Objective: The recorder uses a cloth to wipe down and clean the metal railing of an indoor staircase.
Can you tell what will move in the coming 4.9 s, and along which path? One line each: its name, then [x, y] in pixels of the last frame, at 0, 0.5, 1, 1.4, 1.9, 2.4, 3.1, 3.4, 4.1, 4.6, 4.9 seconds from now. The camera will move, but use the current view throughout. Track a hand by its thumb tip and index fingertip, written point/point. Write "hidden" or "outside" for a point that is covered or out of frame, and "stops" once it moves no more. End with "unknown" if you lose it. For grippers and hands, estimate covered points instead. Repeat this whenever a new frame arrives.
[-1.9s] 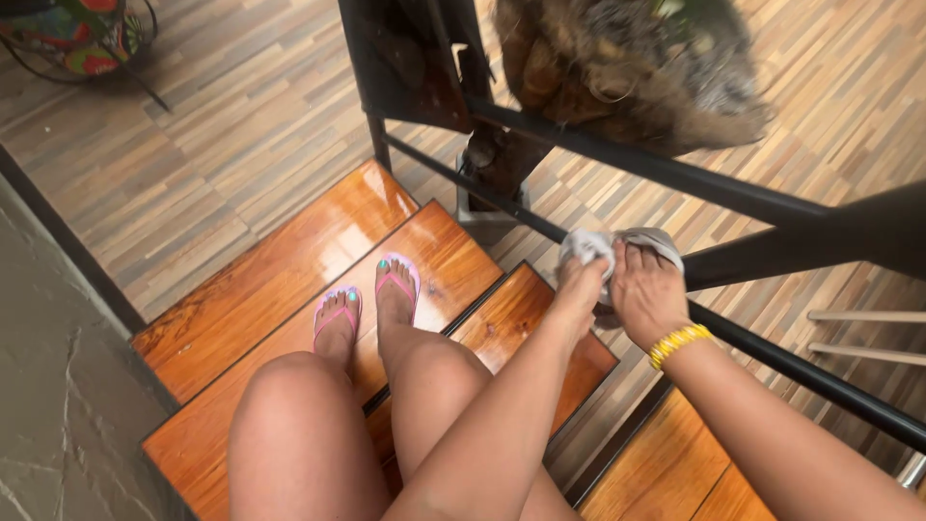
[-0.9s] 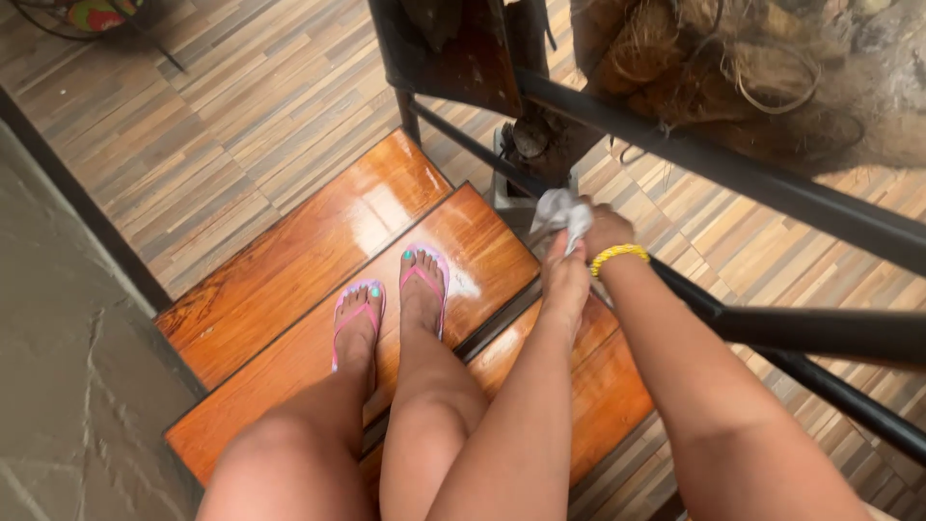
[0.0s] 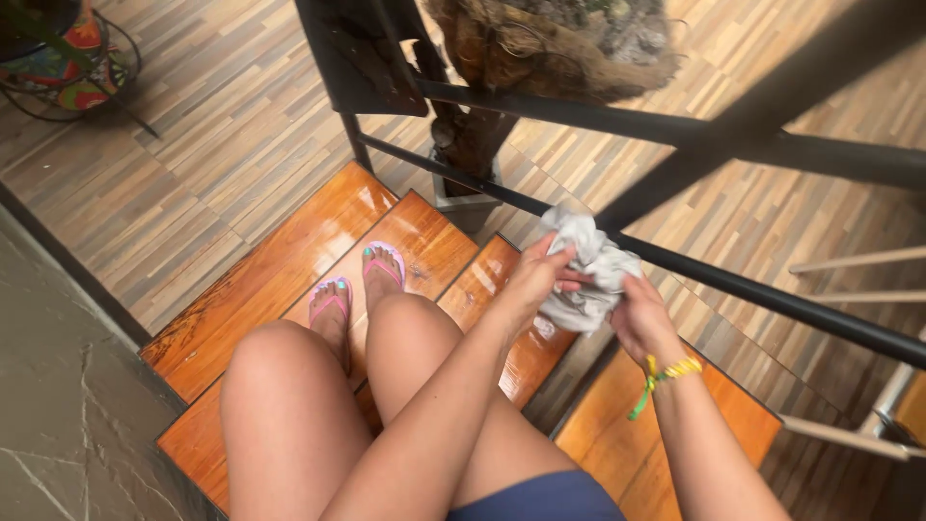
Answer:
light gray cloth: [586, 268] [625, 251] [630, 280] [633, 262] [581, 227] [557, 243] [483, 190] [459, 195] [532, 205] [465, 181] [510, 195]
left hand: [573, 247]/[581, 234] [585, 279]/[581, 266] [580, 299]/[578, 287] [584, 298]/[584, 282] [524, 254]/[527, 258] [515, 217]/[518, 221] [486, 198]/[486, 205] [459, 206]/[470, 215] [467, 198]/[477, 205] stops
right hand: [614, 276]/[606, 253] [629, 274]/[657, 213] [618, 262]/[636, 263] [624, 275]/[639, 266] [562, 249]/[557, 208] [547, 237]/[570, 208] [490, 190]/[492, 177] [470, 200]/[487, 171] [551, 224]/[551, 187] [476, 178]/[496, 172] [516, 195]/[537, 195]

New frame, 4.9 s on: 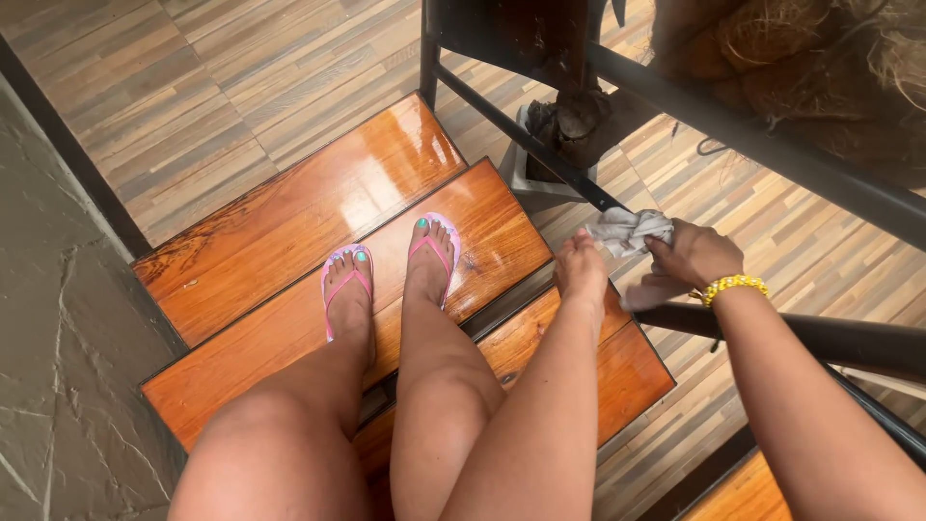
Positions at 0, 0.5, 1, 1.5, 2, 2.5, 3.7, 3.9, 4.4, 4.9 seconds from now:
light gray cloth: [631, 234] [582, 189] [645, 242] [608, 187] [468, 134] [470, 61] outside outside outside hidden
left hand: [580, 229]/[590, 240] [585, 222]/[587, 230] [579, 212]/[584, 220] [564, 171]/[578, 179] [441, 62]/[469, 64] outside outside outside outside unknown
right hand: [643, 241]/[664, 245] [596, 218]/[622, 192] [653, 265]/[673, 235] [587, 258]/[589, 172] [462, 235]/[431, 76] [489, 53]/outside outside outside outside unknown

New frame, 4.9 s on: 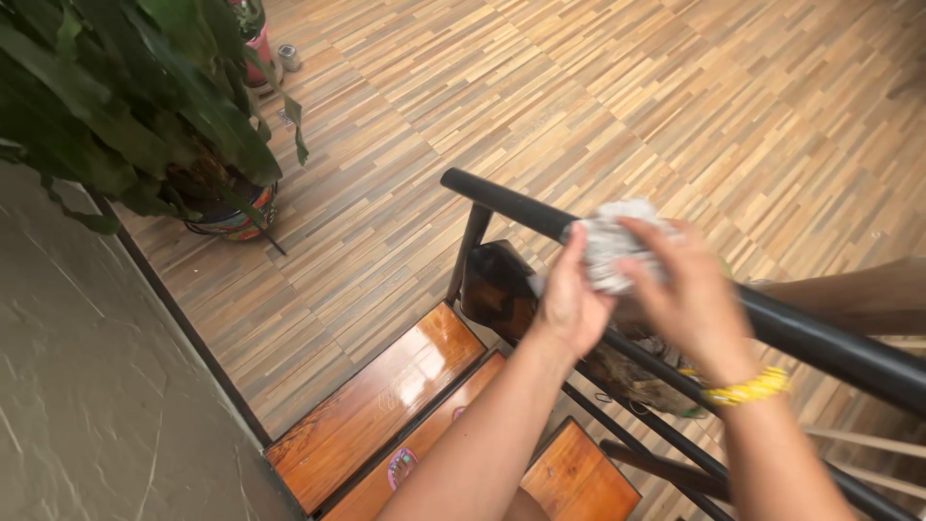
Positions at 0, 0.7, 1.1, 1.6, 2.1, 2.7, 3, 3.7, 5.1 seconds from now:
light gray cloth: [619, 246] [615, 243] [617, 253] [638, 257] [568, 239] [488, 235] [463, 234] [503, 238] [626, 329]
left hand: [573, 225]/[613, 217] [556, 270]/[554, 227] [544, 279]/[538, 242] [558, 280]/[556, 252] [539, 269]/[528, 237] [478, 283]/[465, 245] [464, 279]/[447, 244] [484, 267]/[475, 238] [548, 300]/[566, 262]
right hand: [609, 277]/[618, 218] [581, 267]/[588, 222] [620, 296]/[612, 279] [640, 290]/[653, 242] [559, 263]/[579, 229] [481, 252]/[494, 225] [459, 248]/[466, 233] [498, 243]/[519, 211] [565, 294]/[570, 260]

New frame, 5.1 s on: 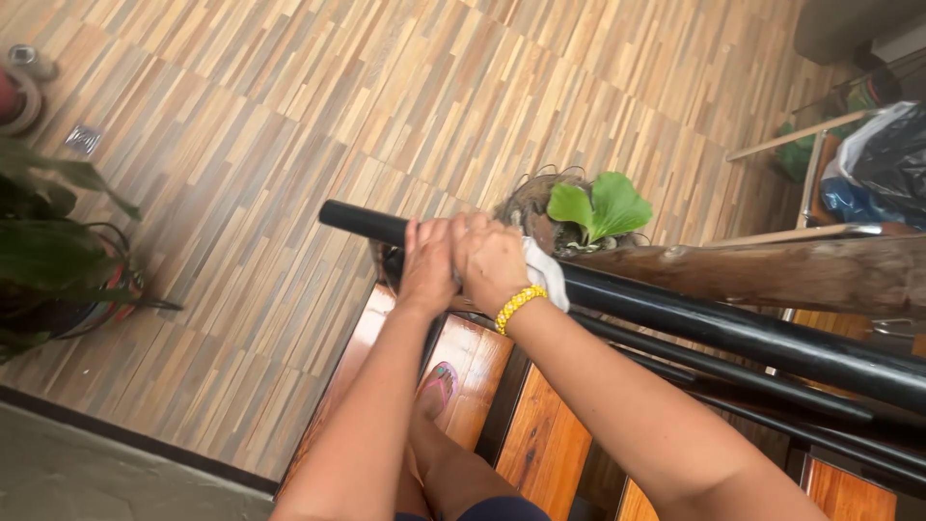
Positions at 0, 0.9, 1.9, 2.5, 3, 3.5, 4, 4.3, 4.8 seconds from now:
light gray cloth: [538, 271] [607, 238] [553, 294] [459, 289] [323, 228] [246, 88] [306, 13] [369, 4] [394, 45]
black rubber mat: [391, 263] [391, 263] [391, 263] [413, 267] [204, 285] [116, 87] [258, 54] [241, 29] outside
left hand: [458, 263]/[462, 219] [470, 228]/[484, 194] [477, 322]/[501, 290] [436, 309]/[447, 284] [315, 238]/[302, 207] [278, 187]/[223, 107] [231, 37]/[240, 24] outside outside
right hand: [471, 255]/[464, 220] [593, 280]/[594, 232] [546, 306]/[565, 292] [457, 285]/[457, 269] [313, 215]/[308, 184] [271, 35]/[244, 31] outside outside [441, 23]/[417, 35]

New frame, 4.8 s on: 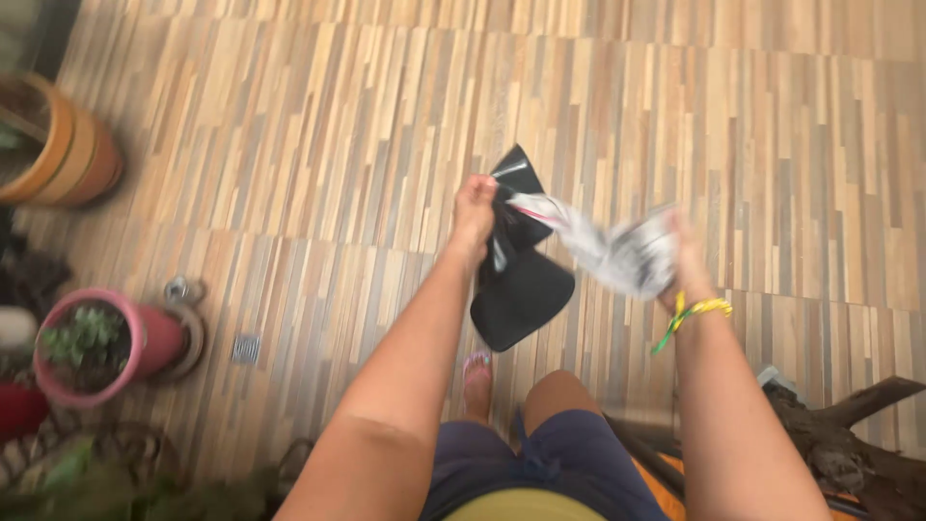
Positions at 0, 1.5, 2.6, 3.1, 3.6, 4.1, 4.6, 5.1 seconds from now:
light gray cloth: [615, 249] [685, 93] [789, 219] [911, 426] outside outside outside outside
black rubber mat: [517, 260] [630, 99] [692, 138] stops
left hand: [493, 178]/[498, 185] [612, 73]/[610, 69] [767, 199]/[760, 205] [917, 396]/[918, 403] outside outside outside outside
right hand: [678, 208]/[634, 222] [724, 82]/[699, 84] [818, 201]/[824, 208] outside unknown

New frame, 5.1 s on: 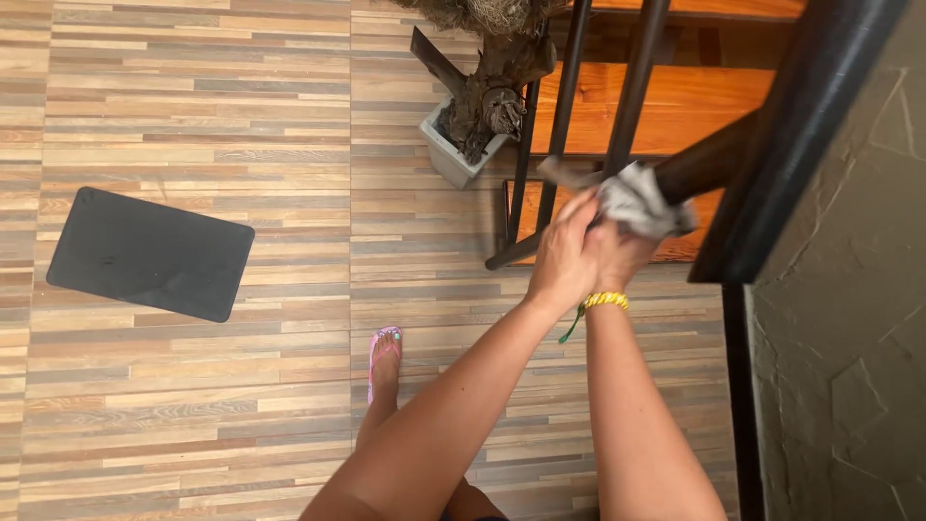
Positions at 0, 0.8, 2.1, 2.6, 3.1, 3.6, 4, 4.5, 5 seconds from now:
light gray cloth: [637, 200] [612, 263] [595, 210] [572, 227] [585, 224] [557, 254] [570, 228] [536, 256] [541, 273]
left hand: [596, 227]/[605, 188] [603, 282]/[579, 260] [575, 205]/[573, 182] [556, 227]/[558, 205] [569, 243]/[561, 210] [543, 256]/[547, 244] [551, 243]/[566, 222] [532, 253]/[533, 247] [533, 255]/[536, 265]
right hand: [612, 205]/[647, 203] [594, 267]/[602, 260] [637, 220]/[625, 196] [601, 241]/[599, 223] [599, 248]/[606, 233] [584, 261]/[576, 249] [591, 247]/[602, 236] [568, 260]/[559, 253] [554, 280]/[556, 275]

